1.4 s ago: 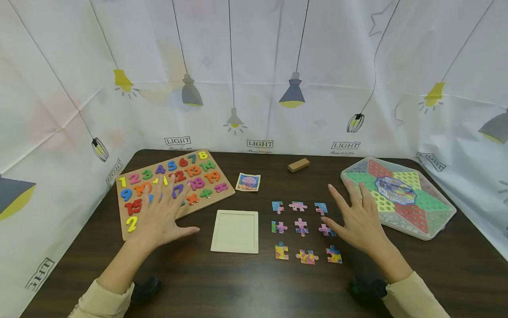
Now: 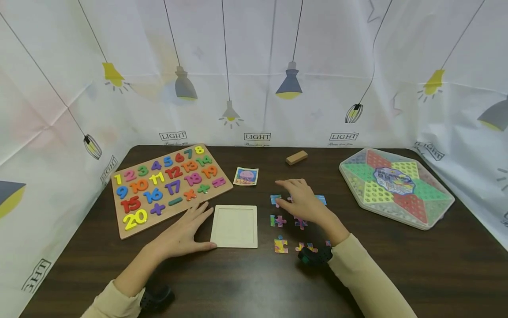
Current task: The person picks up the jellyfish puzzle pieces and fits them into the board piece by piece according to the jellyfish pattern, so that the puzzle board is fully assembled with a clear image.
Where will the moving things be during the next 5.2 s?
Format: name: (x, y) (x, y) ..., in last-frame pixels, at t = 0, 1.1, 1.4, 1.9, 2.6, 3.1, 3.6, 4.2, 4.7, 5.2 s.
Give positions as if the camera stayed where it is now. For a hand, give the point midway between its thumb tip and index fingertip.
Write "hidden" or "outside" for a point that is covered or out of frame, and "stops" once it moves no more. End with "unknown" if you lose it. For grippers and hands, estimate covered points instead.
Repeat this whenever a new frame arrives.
blue and pink corner puzzle piece: (275, 200) (275, 199) (275, 199) (272, 199) (250, 202) (232, 207) (224, 212) stops
right hand: (284, 190) (283, 199) (282, 199) (281, 194) (260, 197) (243, 201) (237, 205) (234, 208) stops

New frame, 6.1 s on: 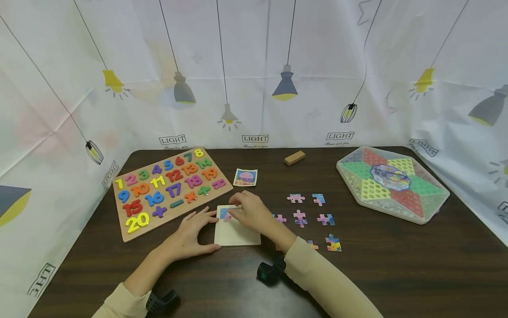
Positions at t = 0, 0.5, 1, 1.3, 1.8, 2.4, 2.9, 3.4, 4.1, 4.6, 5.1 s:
pink edge puzzle piece with jellyfish eyes: (296, 198) (296, 198) (296, 198) (296, 198) (296, 199) (296, 198) (296, 195) (276, 195) (246, 204) (236, 211) (234, 214)
right hand: (239, 206) (261, 196) (287, 192) (297, 194) (302, 198) (303, 197) (302, 192) (285, 192) (255, 201) (247, 206) (246, 208)

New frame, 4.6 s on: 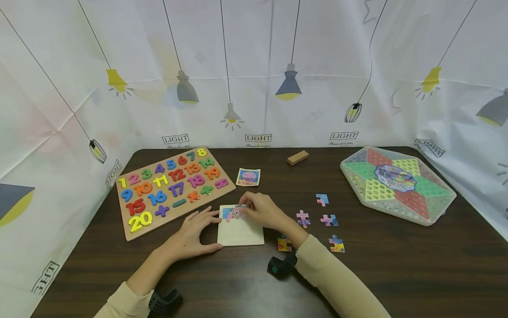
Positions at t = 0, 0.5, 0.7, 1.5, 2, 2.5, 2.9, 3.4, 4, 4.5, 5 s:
right hand: (250, 206) (249, 208) (248, 209) (247, 207) (248, 211) (247, 213) (252, 211) (278, 201) (314, 189) (330, 195) (328, 197)

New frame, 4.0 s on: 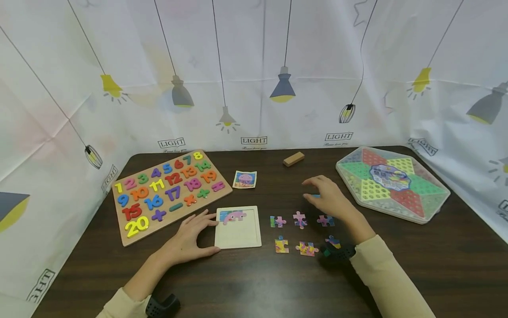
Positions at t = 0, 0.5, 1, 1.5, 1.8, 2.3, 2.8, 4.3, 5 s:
blue and pink corner puzzle piece: (317, 198) (317, 198) (319, 198) (319, 199) (315, 197) (304, 197) (282, 199) (247, 212) (247, 213)
right hand: (310, 189) (326, 195) (325, 197) (326, 195) (324, 193) (311, 192) (289, 195) (256, 207) (256, 209)

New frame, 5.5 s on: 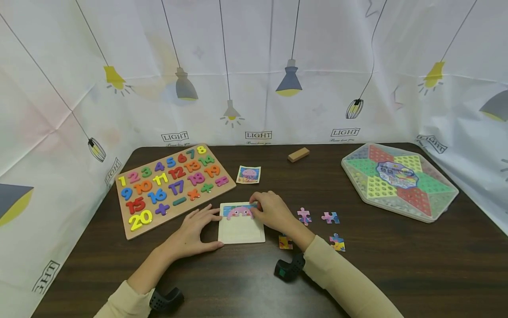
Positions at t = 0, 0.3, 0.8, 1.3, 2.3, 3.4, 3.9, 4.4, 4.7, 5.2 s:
green and pink edge puzzle piece: (281, 218) (281, 218) (281, 218) (281, 218) (279, 215) (242, 217) (230, 220) stops
right hand: (259, 205) (264, 203) (279, 206) (286, 214) (288, 213) (253, 212) (241, 214) (239, 216) stops

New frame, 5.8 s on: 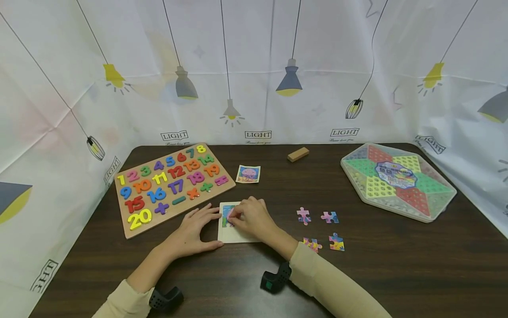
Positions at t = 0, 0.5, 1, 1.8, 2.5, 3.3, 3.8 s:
right hand: (238, 217) (239, 217) (253, 210) (285, 208) (300, 212) (308, 213) (308, 210)

